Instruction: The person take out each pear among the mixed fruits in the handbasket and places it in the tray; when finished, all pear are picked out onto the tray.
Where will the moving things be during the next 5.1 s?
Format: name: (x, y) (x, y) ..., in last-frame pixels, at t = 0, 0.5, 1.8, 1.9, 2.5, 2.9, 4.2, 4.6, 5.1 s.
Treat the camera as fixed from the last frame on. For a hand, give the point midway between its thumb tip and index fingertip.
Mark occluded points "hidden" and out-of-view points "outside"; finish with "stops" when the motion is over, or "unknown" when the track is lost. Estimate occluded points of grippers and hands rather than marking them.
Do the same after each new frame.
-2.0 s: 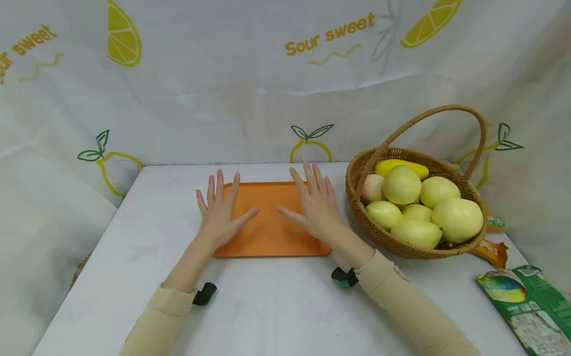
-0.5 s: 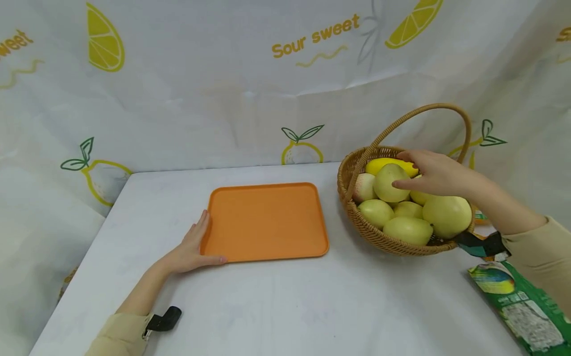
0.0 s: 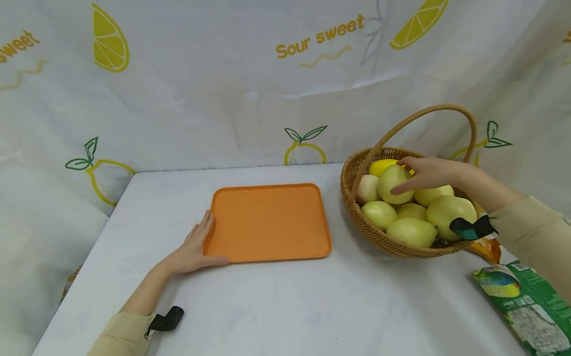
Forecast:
pale yellow pear: (395, 185) (395, 184) (400, 189) (398, 192) (373, 204) (342, 212) (285, 216) (271, 211) (256, 206)
right hand: (402, 177) (400, 179) (407, 187) (406, 189) (380, 201) (345, 211) (287, 216) (275, 211) (260, 206)

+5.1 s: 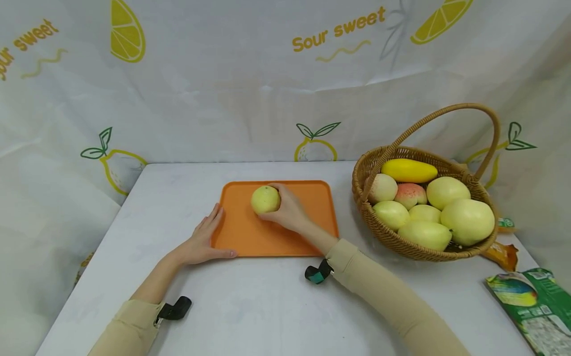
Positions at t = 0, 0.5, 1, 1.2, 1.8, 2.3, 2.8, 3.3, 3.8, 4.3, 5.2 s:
pale yellow pear: (266, 201) (251, 195) (240, 191) stops
right hand: (270, 201) (256, 195) (246, 191) (247, 190) (254, 192) (264, 204) (277, 223) (301, 241) (330, 253) (373, 247) (456, 214)

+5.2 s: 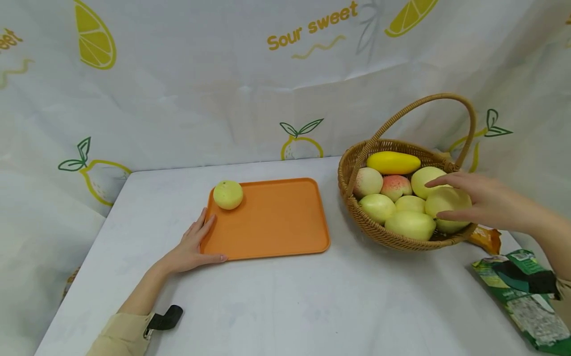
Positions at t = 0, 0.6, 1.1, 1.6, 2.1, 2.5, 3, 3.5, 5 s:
pale yellow pear: (449, 209) (447, 209) (450, 200) (429, 201) (387, 210) (349, 220) (309, 225) (292, 222) (266, 194)
right hand: (438, 203) (443, 211) (448, 203) (428, 198) (384, 210) (344, 217) (306, 215) (293, 215) (268, 190)

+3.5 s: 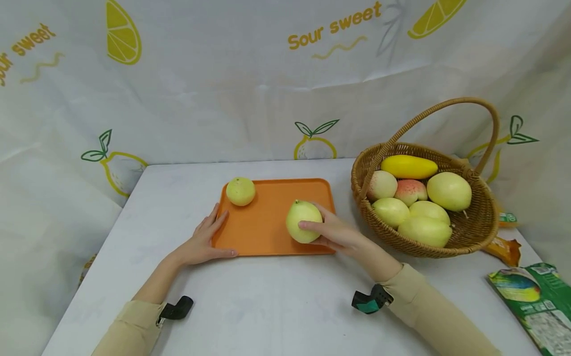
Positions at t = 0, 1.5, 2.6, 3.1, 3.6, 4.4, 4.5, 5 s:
pale yellow pear: (304, 222) (279, 193) stops
right hand: (304, 215) (280, 188) (280, 186) (285, 189) (295, 194) (312, 219) (315, 221) (331, 227)

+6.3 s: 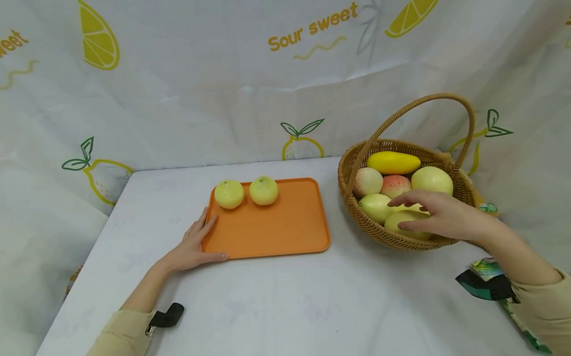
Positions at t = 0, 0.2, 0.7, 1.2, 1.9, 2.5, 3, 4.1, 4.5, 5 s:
pale yellow pear: (410, 225) (410, 225) (408, 224) (406, 221) (399, 208) (370, 206) (333, 212) (303, 212) (301, 206) (299, 197)
right hand: (402, 217) (407, 223) (408, 226) (406, 223) (399, 202) (371, 197) (336, 206) (305, 205) (305, 200) (302, 191)

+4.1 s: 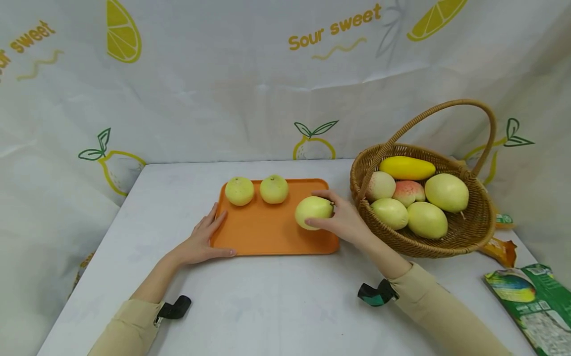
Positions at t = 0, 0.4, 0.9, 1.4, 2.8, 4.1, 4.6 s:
pale yellow pear: (314, 213) (313, 207) (311, 197) (310, 193) stops
right hand: (316, 206) (315, 201) (313, 192) (313, 187) (316, 186) (326, 214) (336, 228)

